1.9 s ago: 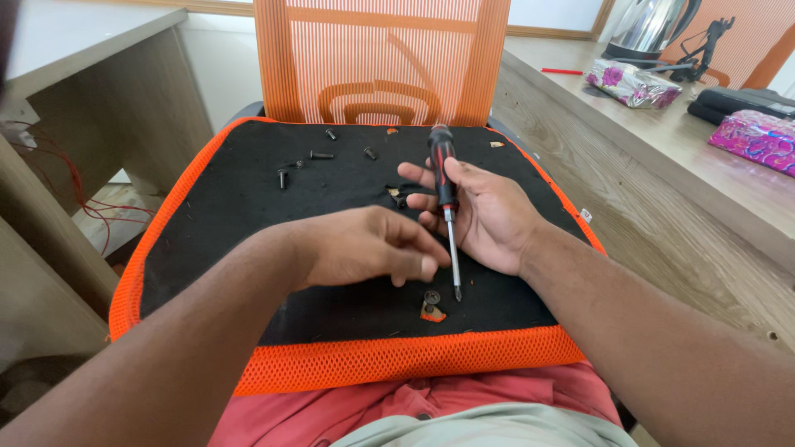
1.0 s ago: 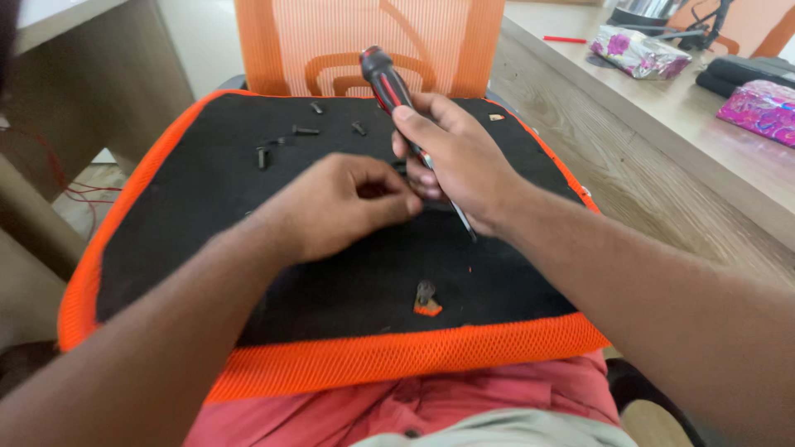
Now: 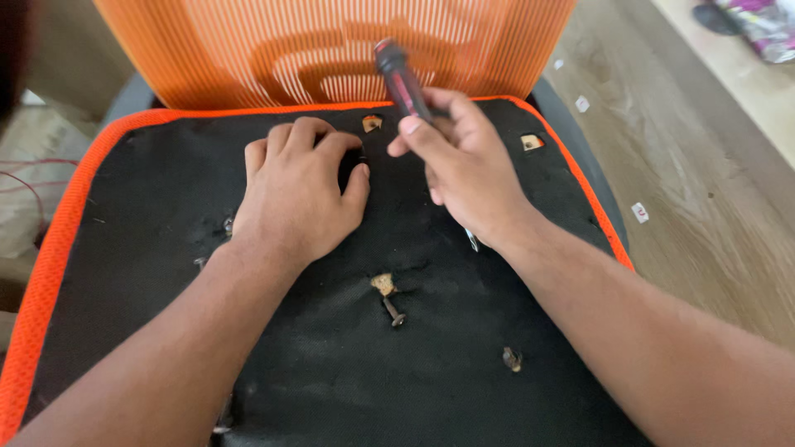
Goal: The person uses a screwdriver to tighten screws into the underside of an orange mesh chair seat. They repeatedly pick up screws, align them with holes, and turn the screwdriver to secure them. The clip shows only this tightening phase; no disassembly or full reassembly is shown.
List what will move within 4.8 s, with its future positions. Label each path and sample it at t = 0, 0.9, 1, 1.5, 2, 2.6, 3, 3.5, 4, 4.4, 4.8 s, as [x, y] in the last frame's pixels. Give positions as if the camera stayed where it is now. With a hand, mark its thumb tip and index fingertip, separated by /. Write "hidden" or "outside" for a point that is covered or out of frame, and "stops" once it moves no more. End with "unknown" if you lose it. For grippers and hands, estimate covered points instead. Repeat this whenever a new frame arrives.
red and black screwdriver: [425, 134] [430, 128] [426, 130] [447, 129] [461, 134] [465, 80] [453, 109] [477, 111] [477, 111] [477, 100] [468, 109]
left hand: [365, 166]/[354, 139] [363, 163]/[341, 157] [362, 163]/[342, 159] [359, 151]/[346, 142] [367, 162]/[357, 150] [378, 162]/[402, 157] [442, 192]/[438, 177] [459, 194]/[449, 184] [466, 185]/[455, 181] [463, 184]/[448, 174] [447, 172]/[441, 155]
right hand: [408, 120]/[409, 100] [419, 97]/[411, 98] [415, 103]/[411, 102] [448, 96]/[440, 97] [464, 100]/[454, 104] [497, 46]/[496, 16] [476, 70]/[444, 62] [509, 69]/[471, 60] [511, 68]/[461, 64] [465, 96]/[434, 98] [442, 128]/[429, 125]

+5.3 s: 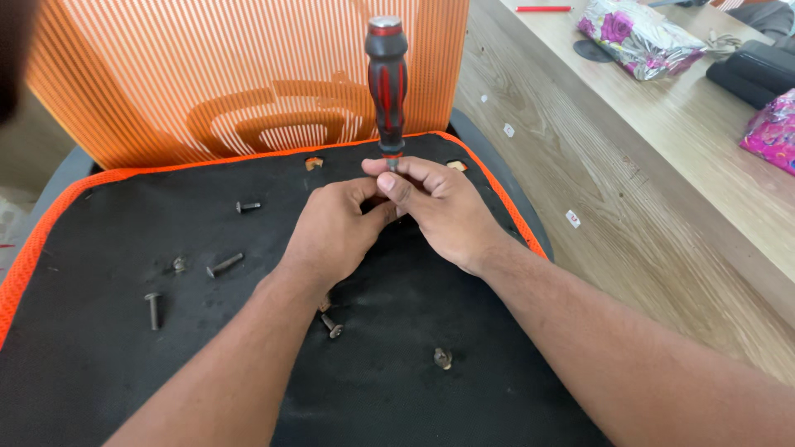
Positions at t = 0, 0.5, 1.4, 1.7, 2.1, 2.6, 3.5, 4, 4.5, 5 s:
red and black screwdriver: [391, 142] [397, 149] [394, 150] [402, 147] [384, 149] [373, 154] [414, 148] [412, 153] [380, 153] [373, 164]
left hand: [400, 208]/[388, 205] [398, 206]/[386, 195] [392, 198]/[384, 187] [391, 206]/[383, 195] [399, 208]/[391, 190] [388, 215]/[388, 196] [399, 212]/[393, 202] [395, 213]/[388, 200] [389, 208]/[386, 194] [391, 213]/[381, 204]
right hand: [385, 180]/[366, 171] [382, 180]/[364, 164] [380, 185]/[363, 164] [384, 180]/[365, 169] [388, 181]/[375, 178] [380, 201]/[375, 178] [395, 176]/[384, 187] [387, 185]/[380, 183] [377, 189]/[370, 184] [382, 196]/[377, 188]

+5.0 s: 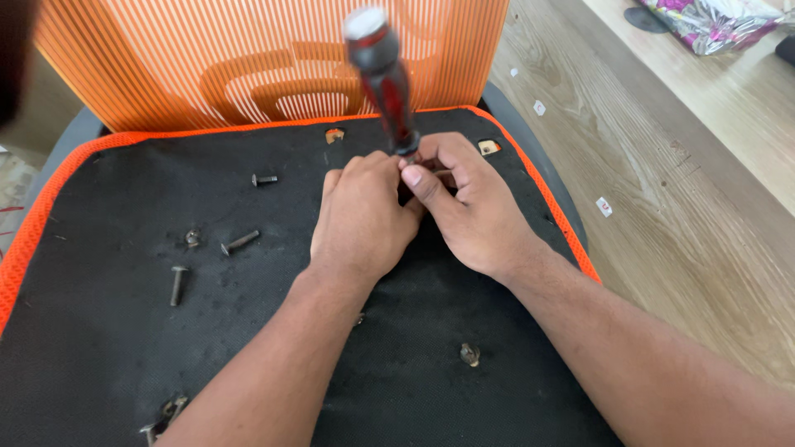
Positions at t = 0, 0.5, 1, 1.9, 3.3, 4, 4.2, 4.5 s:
red and black screwdriver: [405, 139] [421, 135] [448, 124] [430, 126] stops
left hand: [420, 194]/[409, 183] [429, 194]/[413, 188] [438, 195]/[422, 183] [427, 197]/[424, 177] [424, 198]/[410, 190] [425, 199]/[415, 189] [425, 194]/[409, 178] [425, 197]/[413, 191]
right hand: [413, 175]/[407, 166] [426, 165]/[409, 174] [436, 152]/[420, 164] [418, 158]/[408, 163] stops

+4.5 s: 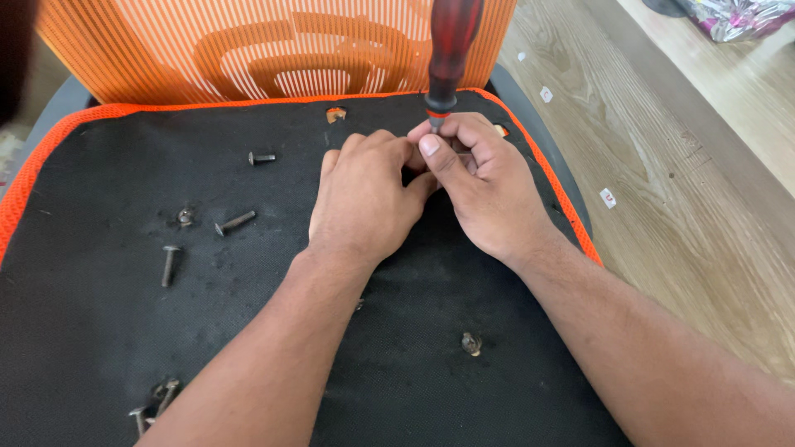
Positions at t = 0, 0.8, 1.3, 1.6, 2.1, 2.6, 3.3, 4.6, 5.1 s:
red and black screwdriver: [440, 102] [438, 101] [443, 99] [446, 105] [448, 109] [453, 111] [464, 107] [458, 99] [459, 94]
left hand: [431, 180]/[418, 173] [431, 179]/[419, 162] [431, 177]/[418, 173] [433, 176]/[420, 172] [430, 179]/[409, 176] [431, 181]/[412, 181] [432, 182]/[424, 170] [431, 181]/[415, 178] [438, 185]/[426, 158]
right hand: [428, 143]/[418, 141] [424, 144]/[416, 142] [430, 141]/[417, 139] [428, 145]/[417, 146] [425, 140]/[414, 145] [426, 138]/[413, 144] [438, 127]/[415, 137] [430, 134]/[413, 129] [432, 136]/[416, 127]

